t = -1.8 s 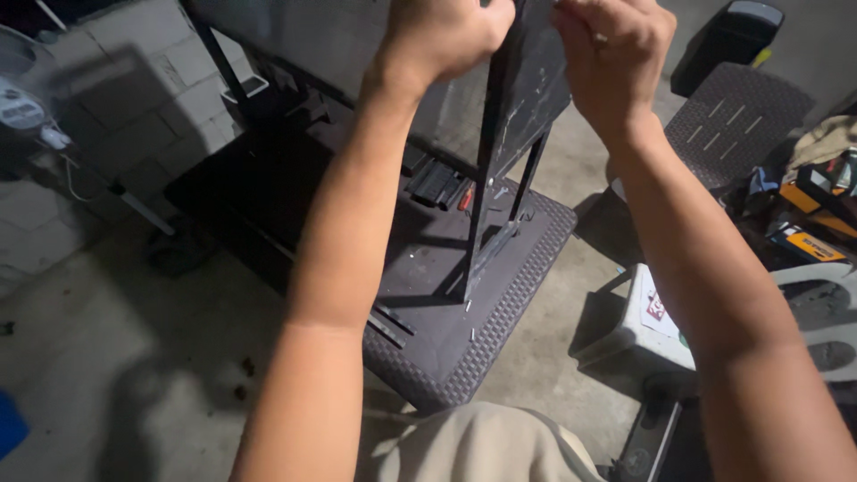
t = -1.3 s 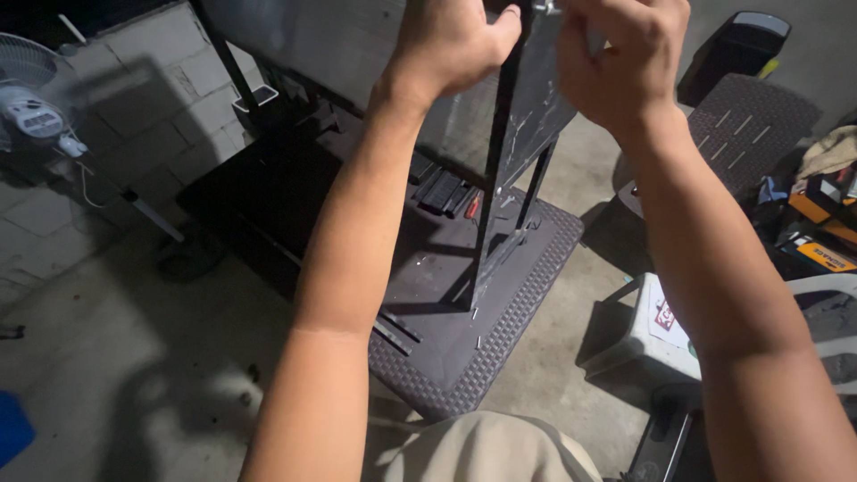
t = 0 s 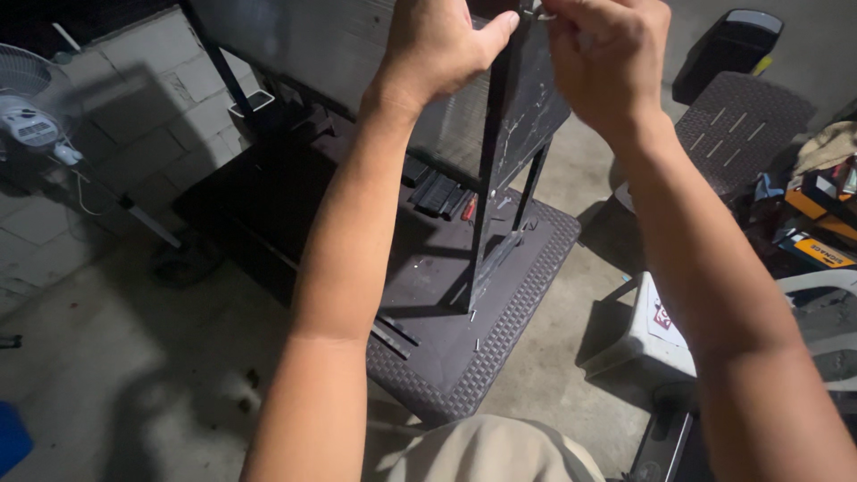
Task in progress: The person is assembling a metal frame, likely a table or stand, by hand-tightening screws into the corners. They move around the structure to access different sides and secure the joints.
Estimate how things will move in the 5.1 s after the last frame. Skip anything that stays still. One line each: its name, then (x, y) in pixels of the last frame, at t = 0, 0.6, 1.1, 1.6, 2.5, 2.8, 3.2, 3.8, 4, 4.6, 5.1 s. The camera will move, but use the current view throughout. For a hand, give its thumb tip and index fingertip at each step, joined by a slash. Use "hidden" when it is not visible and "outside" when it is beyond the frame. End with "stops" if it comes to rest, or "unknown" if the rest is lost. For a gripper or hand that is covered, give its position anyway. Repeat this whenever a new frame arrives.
silver hex key: (544, 16) (522, 47) (555, 54) (551, 216) hidden hidden hidden hidden hidden (604, 100) hidden
silver bolt: (533, 7) (527, 12) (540, 19) (524, 199) (477, 378) (449, 378) (456, 372) (453, 362) (452, 359) (449, 349) (449, 349)
left hand: (514, 20)/outside (514, 18)/(478, 22) unknown
right hand: (558, 15)/(541, 0) (540, 29)/(544, 30) (568, 28)/(566, 30) (547, 210)/(549, 206) (487, 374)/(497, 375) (476, 382)/(487, 387) (483, 378)/(490, 385) (527, 335)/(524, 333) (543, 299)/(540, 292) (615, 104)/(606, 95) outside

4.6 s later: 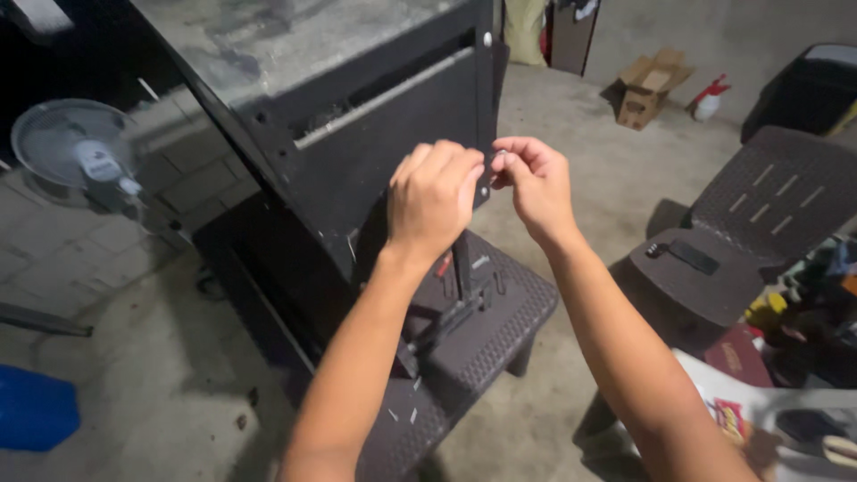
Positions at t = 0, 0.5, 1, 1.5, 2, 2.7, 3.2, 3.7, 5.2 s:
silver hex key: (493, 155) hidden hidden hidden (518, 4) hidden hidden outside outside
silver bolt: (487, 39) (487, 39) (487, 39) (487, 39) (500, 20) (498, 14) (500, 10) (496, 8) (481, 22)
left hand: (479, 176)/(479, 166) (510, 29)/outside (501, 30)/outside (486, 38)/outside (483, 36)/outside (482, 25)/outside (485, 27)/outside unknown
right hand: (504, 160)/(496, 150) (526, 15)/(524, 13) (519, 10)/(522, 12) (513, 4)/(513, 19) (518, 10)/(520, 9) outside/(516, 14) outside/(516, 9) (504, 12)/outside outside/(514, 2)

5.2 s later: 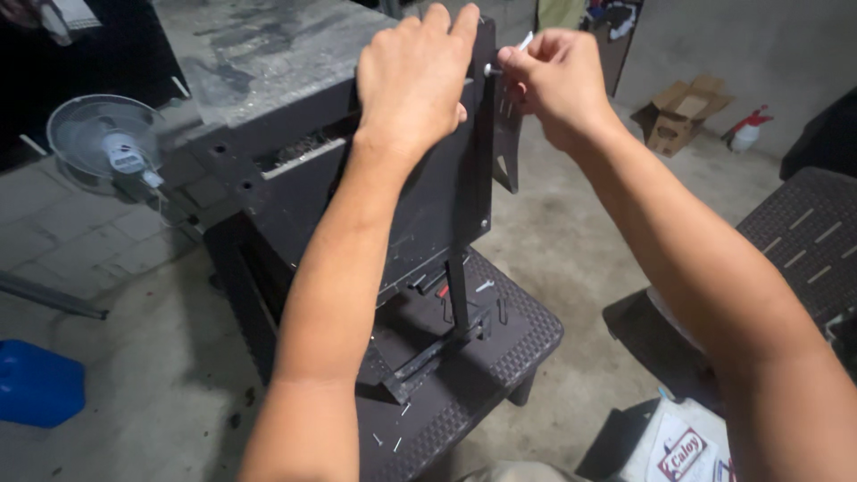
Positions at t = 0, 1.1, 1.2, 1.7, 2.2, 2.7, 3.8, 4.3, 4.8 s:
silver hex key: (522, 44) (511, 75) (511, 75) (507, 78) (503, 82) (514, 71) (519, 67) hidden hidden
left hand: (453, 108)/(462, 10) (446, 105)/(468, 14) (444, 107)/(468, 16) (445, 88)/(465, 45) (452, 101)/(465, 37) (450, 101)/(470, 15) (444, 93)/(468, 30) (449, 89)/(466, 35) (457, 95)/(466, 32)
right hand: (501, 50)/(515, 70) (526, 75)/(525, 66) (528, 68)/(526, 51) (504, 61)/(486, 46) (488, 111)/(489, 97) (533, 54)/(525, 34) (539, 65)/(535, 57) (512, 61)/(493, 23) (476, 108)/(487, 88)

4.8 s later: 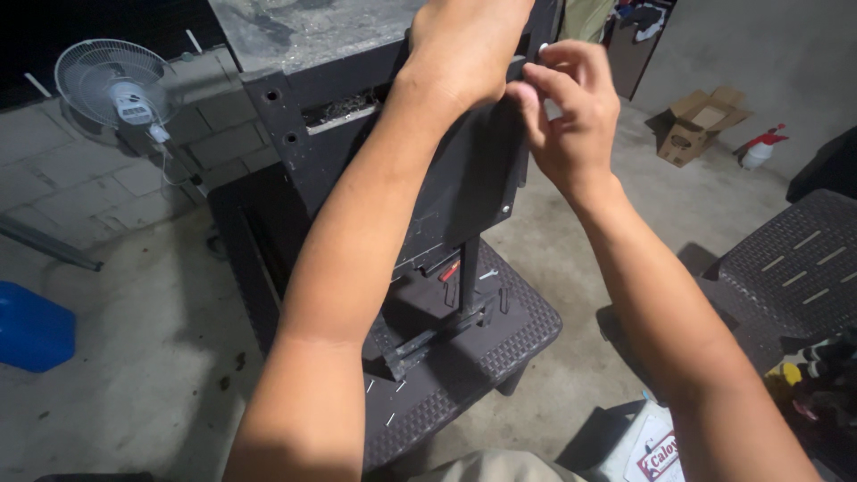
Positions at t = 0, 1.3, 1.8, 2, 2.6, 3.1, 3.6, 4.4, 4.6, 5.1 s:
left hand: (495, 75)/(514, 9) (491, 77)/(517, 15) (483, 71)/(512, 15) (484, 72)/(512, 17) (493, 75)/(513, 27) (498, 81)/(514, 13) (480, 73)/(510, 16) (484, 71)/(497, 37) stops
right hand: (515, 88)/(531, 68) (519, 80)/(517, 68) (541, 89)/(559, 64) (573, 66)/(565, 53) (545, 48)/(543, 32) (512, 97)/(518, 76) (550, 80)/(561, 63) (537, 77)/(532, 99) (532, 76)/(530, 99) (546, 74)/(548, 82)

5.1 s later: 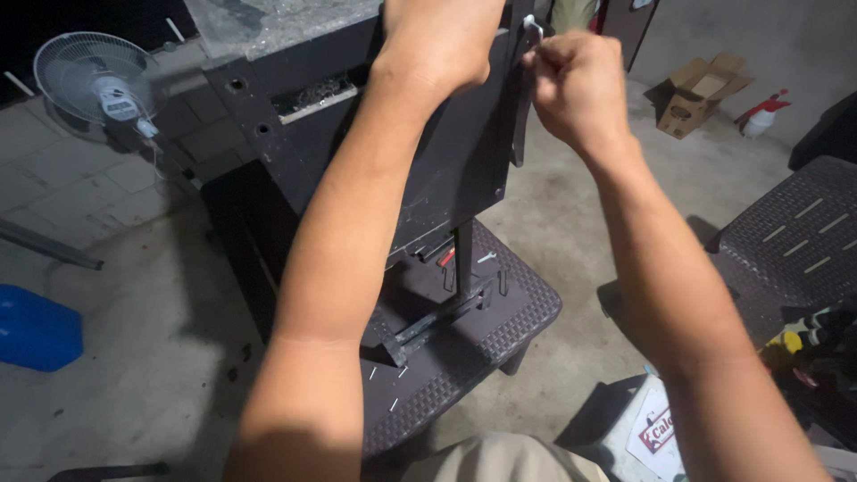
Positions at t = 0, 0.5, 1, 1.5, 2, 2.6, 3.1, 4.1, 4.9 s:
right hand: (531, 50)/(533, 57) (561, 28)/(553, 21) (516, 28)/(517, 20) (514, 66)/(520, 52) (562, 27)/(563, 14) (510, 53)/(501, 39) (521, 55)/(535, 32) (529, 28)/(536, 22) (514, 56)/(526, 41)

